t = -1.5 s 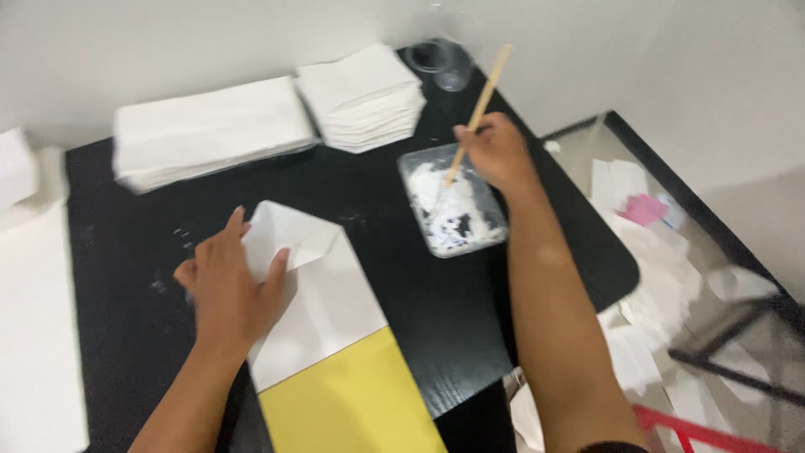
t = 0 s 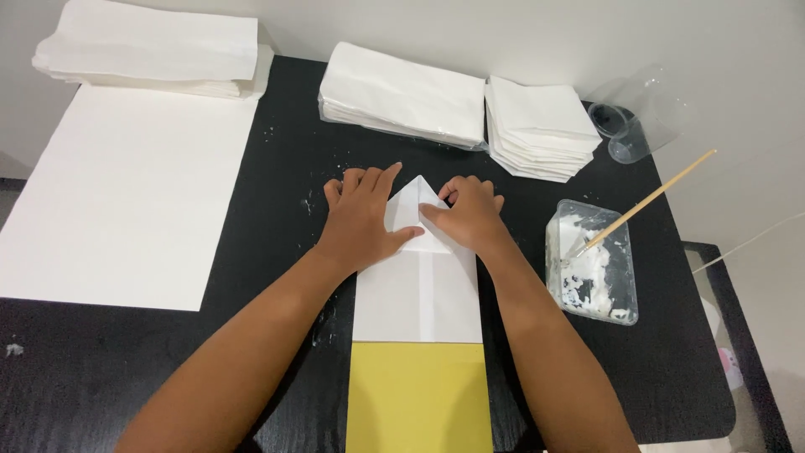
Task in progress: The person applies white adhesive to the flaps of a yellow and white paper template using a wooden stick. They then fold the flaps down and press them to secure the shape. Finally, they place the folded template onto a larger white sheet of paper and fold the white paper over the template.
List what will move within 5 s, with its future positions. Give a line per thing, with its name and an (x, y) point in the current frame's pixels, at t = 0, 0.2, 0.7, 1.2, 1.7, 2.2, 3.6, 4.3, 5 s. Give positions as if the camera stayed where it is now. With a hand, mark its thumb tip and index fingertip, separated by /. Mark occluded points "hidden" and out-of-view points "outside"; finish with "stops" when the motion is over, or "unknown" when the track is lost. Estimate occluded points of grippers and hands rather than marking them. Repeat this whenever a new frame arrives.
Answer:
left hand: (412, 231)/(398, 170) (414, 232)/(402, 171) (417, 232)/(409, 165) (413, 233)/(417, 190) (415, 233)/(415, 218) (416, 251)/(413, 234) (414, 250)/(400, 220) (413, 249)/(398, 220) (414, 251)/(403, 224)
right hand: (421, 210)/(439, 202) (422, 209)/(440, 190) (422, 207)/(429, 174) (432, 212)/(432, 180) (431, 237)/(427, 213) (430, 243)/(429, 224) (448, 245)/(430, 228) stops

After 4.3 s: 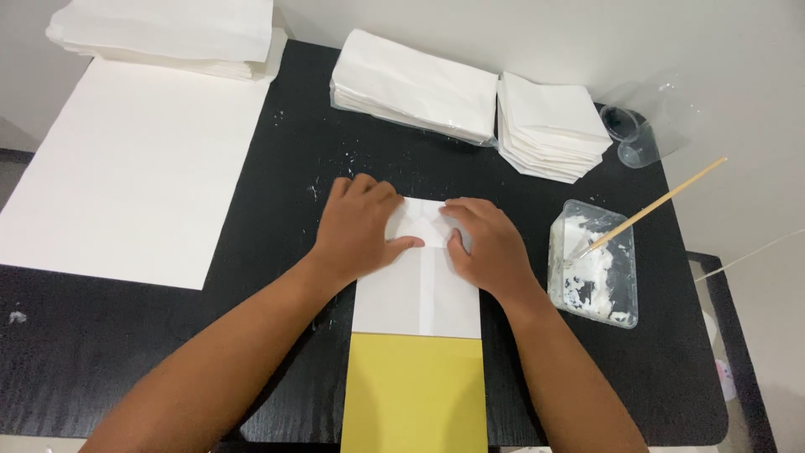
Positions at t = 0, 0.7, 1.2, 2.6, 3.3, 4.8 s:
folded white paper bag: (419, 267) (417, 265) (418, 267) (418, 266) (413, 280) (529, 167)
yellow cardboard template: (415, 357) (415, 357) (415, 357) (415, 357) (404, 379) (377, 146)
left hand: (417, 241)/(403, 211) (418, 243)/(408, 216) (413, 237)/(410, 219) (412, 237)/(397, 206) (414, 214)/(407, 189) (304, 177)/(320, 155)
right hand: (452, 234)/(438, 219) (451, 233)/(438, 218) (443, 239)/(426, 227) (450, 234)/(434, 224) (453, 220)/(463, 202) (616, 193)/(608, 192)

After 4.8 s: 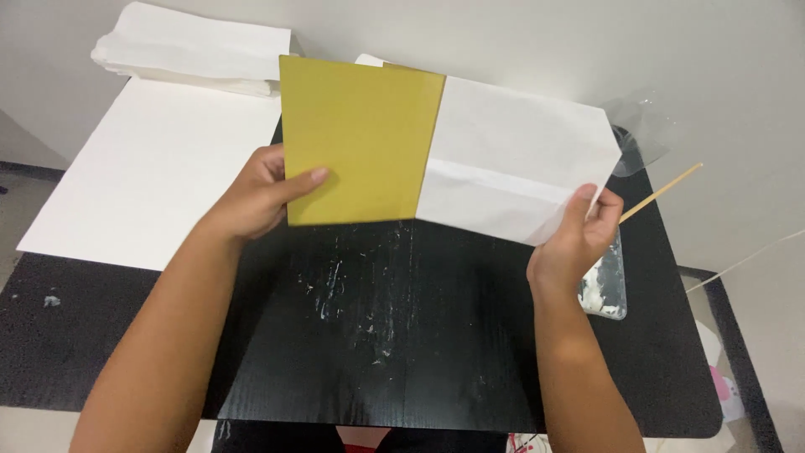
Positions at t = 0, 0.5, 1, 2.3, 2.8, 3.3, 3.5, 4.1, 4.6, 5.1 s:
folded white paper bag: (516, 161) (458, 161) (432, 169) (576, 103) (544, 129) (541, 124) (551, 128) stops
yellow cardboard template: (384, 145) (338, 133) (313, 133) (356, 137) (390, 190) (404, 246) (404, 244) (411, 268) (441, 279) (440, 282)
left hand: (319, 173)/(334, 155) (268, 116)/(277, 126) (252, 116)/(244, 152) (267, 133)/(277, 149) (313, 168)/(310, 159) (328, 201)/(326, 181) (330, 196)/(332, 180) (340, 295)/(339, 269) (199, 286)/(198, 238) (182, 254)/(209, 236)
right hand: (594, 186)/(588, 187) (523, 191)/(528, 194) (504, 198)/(506, 212) (584, 150)/(618, 130) (547, 144)/(574, 138) (528, 141)/(573, 130) (495, 164)/(547, 135) (410, 244)/(420, 206) (420, 231)/(430, 195) (421, 232)/(431, 195)

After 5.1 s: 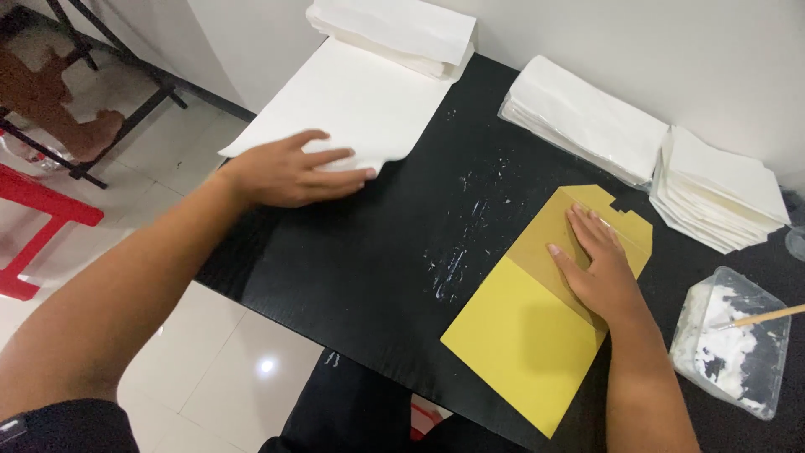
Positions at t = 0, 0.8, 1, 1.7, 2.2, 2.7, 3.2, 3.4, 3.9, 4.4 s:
yellow cardboard template: (556, 299) (551, 298) (566, 251) stops
large white paper sheet: (346, 107) (346, 116) (338, 106) (328, 105) (319, 85) (280, 46) (320, 111) (432, 241) (528, 321) (533, 188)
left hand: (337, 197)/(361, 188) (341, 146)/(339, 138) (350, 140)/(326, 145) (343, 177)/(341, 170) (333, 119)/(336, 113) (295, 106)/(304, 112) (185, 46)/(198, 46) (485, 148)/(510, 138) (801, 203)/outside outside
right hand: (551, 244)/(569, 211) (547, 242)/(567, 209) (546, 234)/(564, 193) (428, 80)/(431, 42) (425, 66)/(427, 66) (430, 71)/(417, 29) (386, 222)/(387, 135) (512, 348)/(485, 204) (596, 291)/(599, 262) (709, 267)/(735, 257)

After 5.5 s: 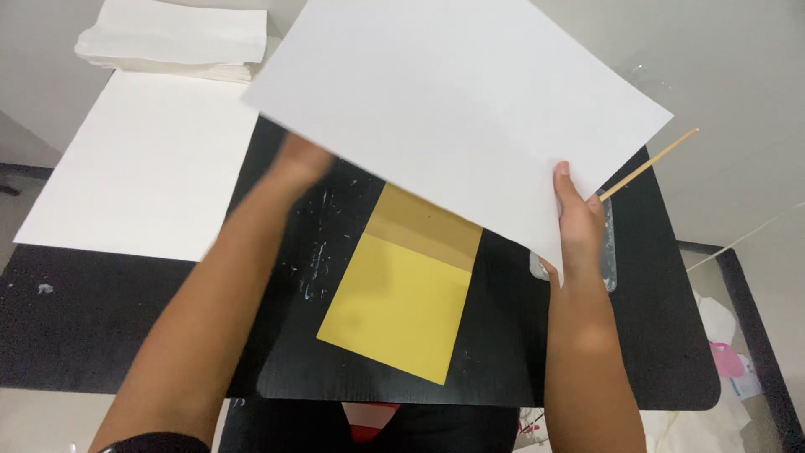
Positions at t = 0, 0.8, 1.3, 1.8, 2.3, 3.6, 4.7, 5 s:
yellow cardboard template: (413, 271) (404, 271) (192, 270) (357, 252) (377, 268) (385, 271) stops
large white paper sheet: (459, 107) (462, 108) (434, 127) (473, 193) (454, 207) (365, 150) stops
left hand: (320, 73)/(350, 84) (379, 122)/(382, 130) (204, 133)/(198, 132) (325, 109)/(324, 104) (353, 157)/(347, 158) (358, 175)/(355, 170) (394, 211)/(392, 174) (395, 222)/(392, 183)
right hand: (556, 163)/(551, 171) (556, 164)/(552, 174) (529, 171)/(535, 177) (468, 191)/(489, 177) (468, 201)/(472, 170) (437, 210)/(460, 181) stops

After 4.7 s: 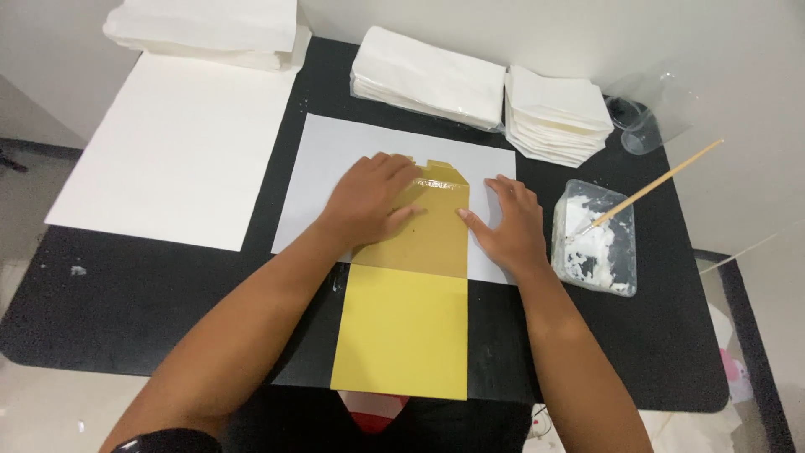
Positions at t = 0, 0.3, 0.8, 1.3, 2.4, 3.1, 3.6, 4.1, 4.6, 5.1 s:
large white paper sheet: (390, 148) (390, 148) (390, 148) (390, 148) (390, 148) (387, 143) (387, 143) (341, 158) (338, 163) (348, 165)
left hand: (421, 210)/(419, 173) (421, 221)/(418, 181) (422, 217)/(416, 182) (427, 220)/(417, 180) (427, 230)/(423, 177) (425, 229)/(421, 176) (427, 228)/(419, 176) (422, 230)/(417, 176) (412, 216)/(415, 172) (422, 231)/(419, 182)
right hand: (462, 211)/(486, 183) (462, 212)/(486, 184) (462, 205)/(484, 183) (486, 196)/(486, 182) (484, 204)/(492, 182) (500, 204)/(528, 179) (512, 202)/(533, 168) (441, 186)/(438, 146) (427, 184)/(446, 153) (456, 237)/(456, 225)

